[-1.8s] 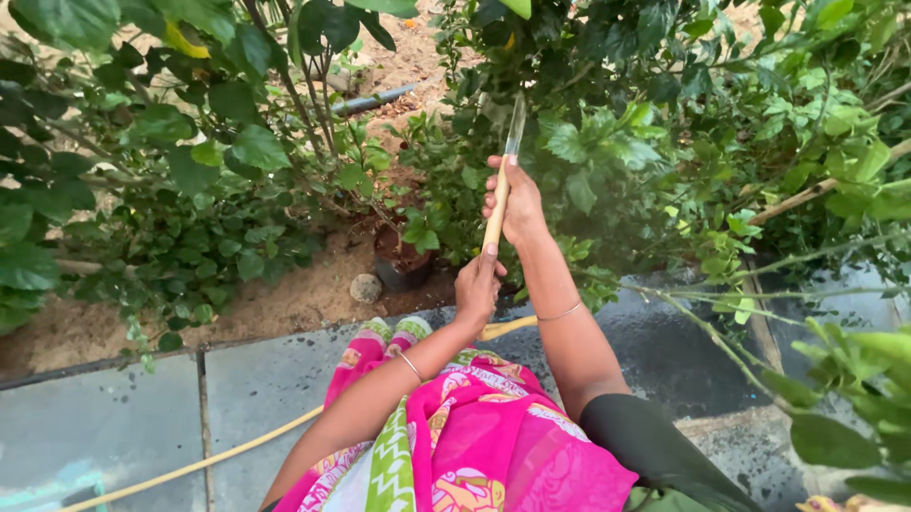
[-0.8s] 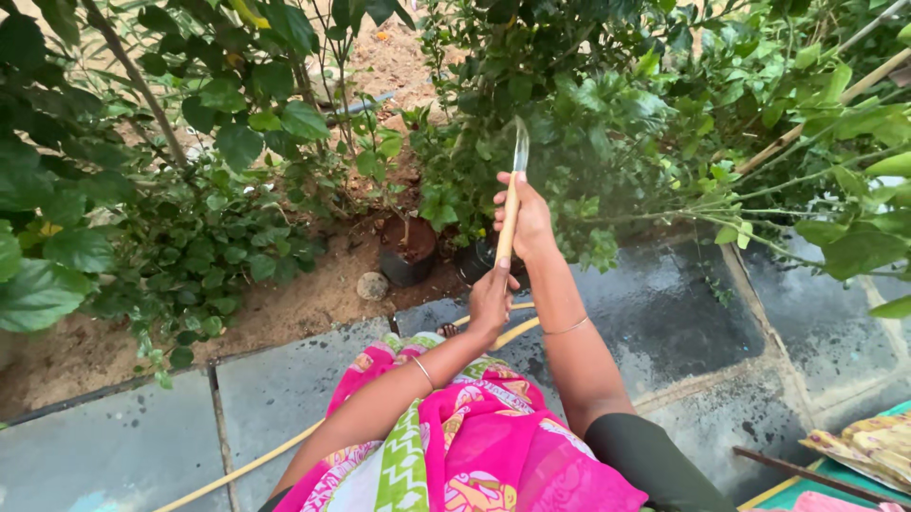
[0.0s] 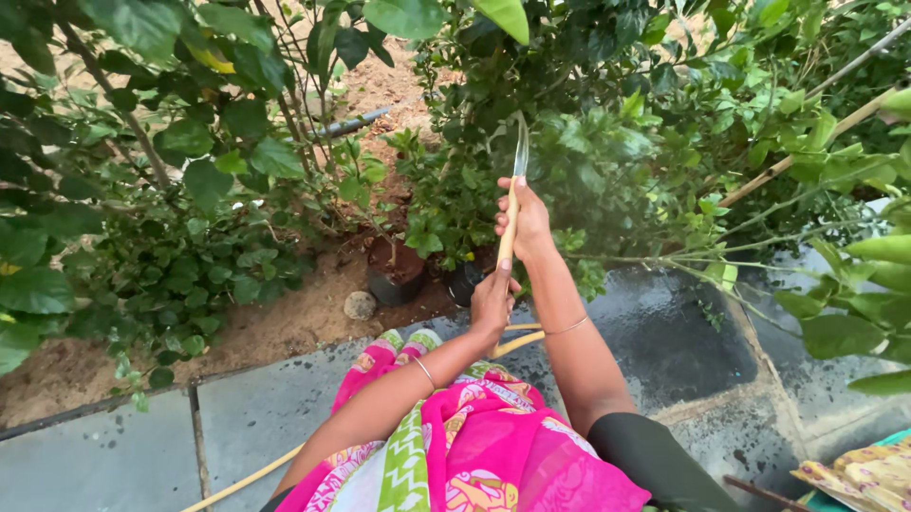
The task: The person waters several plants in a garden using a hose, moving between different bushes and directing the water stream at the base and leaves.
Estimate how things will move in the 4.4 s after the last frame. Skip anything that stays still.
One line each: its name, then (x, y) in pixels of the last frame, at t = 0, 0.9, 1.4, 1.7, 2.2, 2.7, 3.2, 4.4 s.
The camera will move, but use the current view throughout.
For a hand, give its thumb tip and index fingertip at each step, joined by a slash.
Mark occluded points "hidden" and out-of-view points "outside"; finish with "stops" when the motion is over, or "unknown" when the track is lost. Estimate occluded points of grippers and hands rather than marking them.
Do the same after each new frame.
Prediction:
yellow garden hose: (507, 247) (507, 242) (505, 236) (503, 240) (505, 278) (508, 278) (506, 283) (463, 249)
left hand: (503, 264)/(514, 292) (506, 258)/(517, 287) (504, 254)/(515, 283) (500, 258)/(511, 286) (515, 326)/(511, 324) (509, 324)/(502, 317) (513, 332)/(501, 329) (465, 289)/(460, 293)
right hand: (522, 179)/(502, 184) (519, 173)/(504, 184) (515, 170)/(499, 183) (513, 175)/(495, 187) (542, 162)/(519, 175) (545, 162)/(536, 179) (548, 154)/(521, 166) (528, 145)/(506, 153)

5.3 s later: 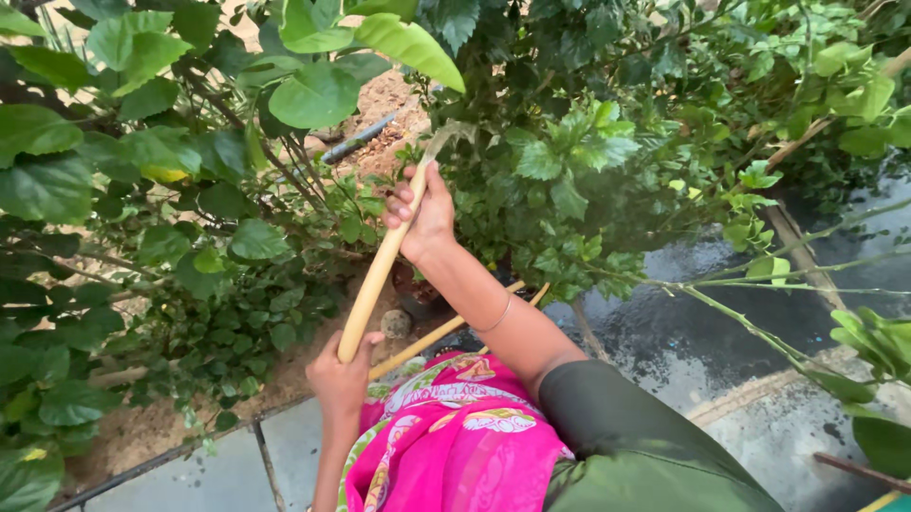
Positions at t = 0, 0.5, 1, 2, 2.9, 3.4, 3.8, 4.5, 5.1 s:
yellow garden hose: (370, 289) (379, 283) (402, 269) (442, 309) (441, 360) (368, 419) (365, 423) (392, 385) (412, 360)
left hand: (375, 334)/(364, 334) (363, 320)/(378, 335) (378, 302)/(390, 336) (421, 335)/(414, 351) (421, 400)/(411, 417) (350, 467)/(355, 487) (338, 483)/(345, 502) (366, 438)/(367, 461) (401, 397)/(398, 418)
right hand: (436, 161)/(412, 173) (448, 159)/(424, 172) (484, 167)/(458, 173) (505, 228)/(496, 238) (504, 274)/(482, 282) (387, 322)/(378, 336) (394, 283)/(386, 272) (399, 284)/(401, 288) (452, 272)/(433, 281)

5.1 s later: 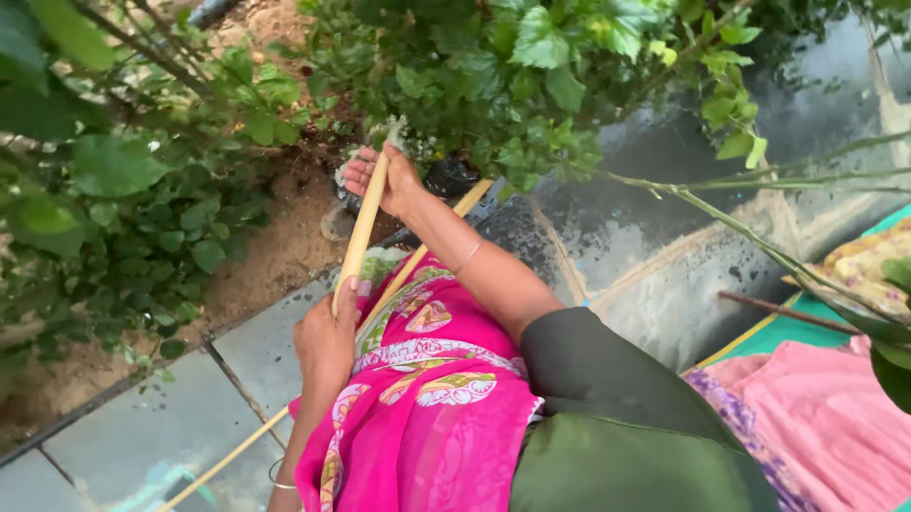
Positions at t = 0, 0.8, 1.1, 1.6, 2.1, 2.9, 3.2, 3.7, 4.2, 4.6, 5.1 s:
yellow garden hose: (357, 245) (469, 249) (490, 246) (487, 239) (487, 239) (493, 234) (495, 233) stops
left hand: (350, 283)/(351, 306) (467, 280)/(443, 273) (487, 275)/(453, 288) (485, 265)/(453, 281) (488, 265)/(455, 284) (491, 264)/(459, 274) (494, 267)/(462, 275) stops
right hand: (388, 142)/(367, 155) (516, 140)/(511, 148) (554, 154)/(551, 160) (536, 163)/(535, 171) (536, 165)/(536, 171) (546, 170)/(545, 173) (547, 172)/(546, 176) stops

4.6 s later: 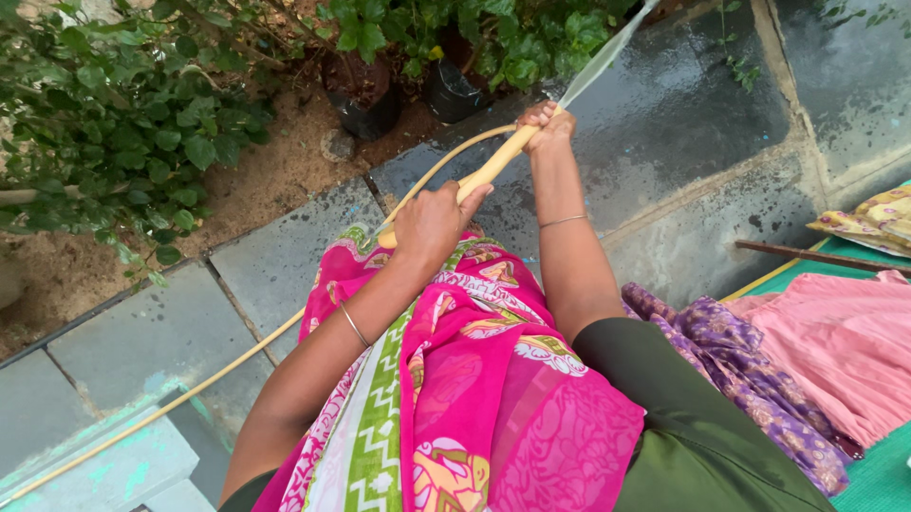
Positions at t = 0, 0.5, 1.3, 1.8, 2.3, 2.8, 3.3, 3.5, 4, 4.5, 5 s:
yellow garden hose: (492, 166) (493, 167) (490, 167) (488, 159) (439, 139) (428, 135) (428, 120) (427, 117) (426, 110) (410, 111) (407, 116)
left hand: (488, 191)/(453, 204) (488, 191)/(454, 203) (486, 192)/(452, 206) (477, 188)/(444, 206) (423, 195)/(415, 212) (412, 193)/(409, 220) (416, 180)/(415, 218) (413, 170)/(409, 209) (410, 163)/(405, 200) (396, 168)/(396, 205) (391, 174)/(391, 210)
right hand: (557, 106)/(554, 106) (559, 105)/(555, 106) (556, 104)/(553, 103) (547, 90)/(535, 86) outside outside (394, 0)/(383, 6) (395, 7)/(384, 16) (402, 5)/(400, 12) outside (376, 19)/(367, 16)

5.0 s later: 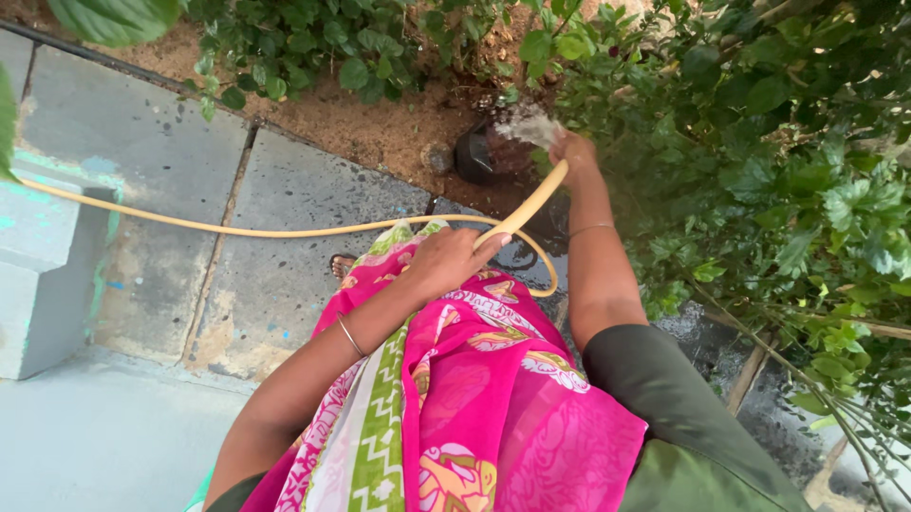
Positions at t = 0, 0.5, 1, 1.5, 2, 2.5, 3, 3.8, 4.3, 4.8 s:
yellow garden hose: (527, 209) (526, 202) (533, 216) (528, 212) (502, 154) (493, 132) (493, 137) (492, 137) (496, 130) (498, 139)
left hand: (504, 244)/(468, 259) (503, 240)/(469, 253) (512, 248)/(479, 260) (506, 247)/(474, 259) (476, 203)/(458, 219) (469, 186)/(454, 208) (469, 185)/(455, 213) (467, 186)/(452, 216) stops
right hand: (559, 132)/(555, 123) (564, 111)/(558, 106) (567, 140)/(560, 142) (543, 138)/(542, 139) (554, 27)/(547, 19) outside outside (545, 2)/outside outside (545, 13)/(542, 7)

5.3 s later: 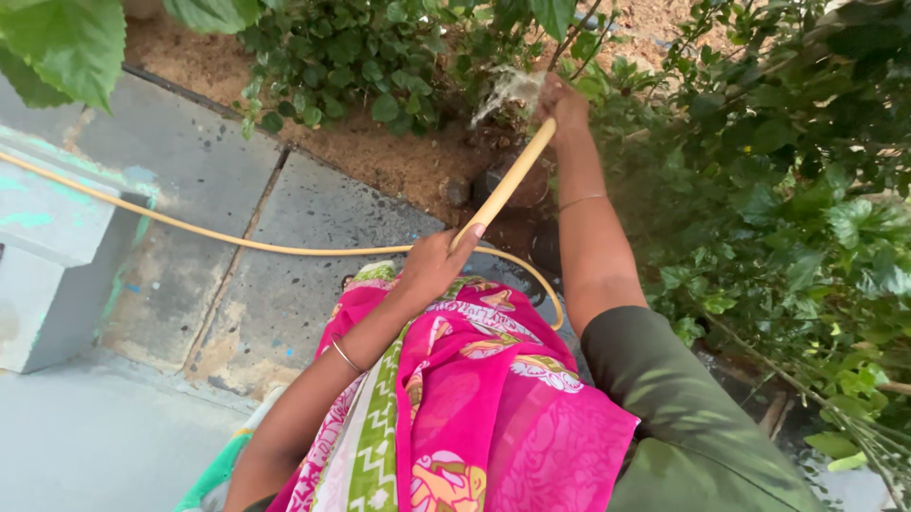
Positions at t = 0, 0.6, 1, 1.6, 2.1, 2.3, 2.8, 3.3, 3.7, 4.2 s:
yellow garden hose: (504, 189) (503, 193) (506, 184) (495, 199) (499, 207) (499, 204) (496, 203) (496, 179) (499, 177) (508, 167)
left hand: (479, 232)/(459, 256) (478, 232)/(459, 257) (479, 229)/(455, 257) (474, 234)/(452, 264) (476, 240)/(455, 266) (476, 240)/(455, 267) (476, 237)/(455, 266) (467, 231)/(455, 263) (468, 228)/(455, 263) (502, 206)/(484, 221)
right hand: (553, 81)/(544, 71) (554, 85)/(544, 84) (545, 80)/(539, 81) (529, 118)/(530, 120) (536, 124)/(533, 118) (543, 110)/(539, 103) (538, 108)/(534, 105) (553, 60)/(553, 51) (555, 55)/(558, 42) (546, 65)/(539, 57)

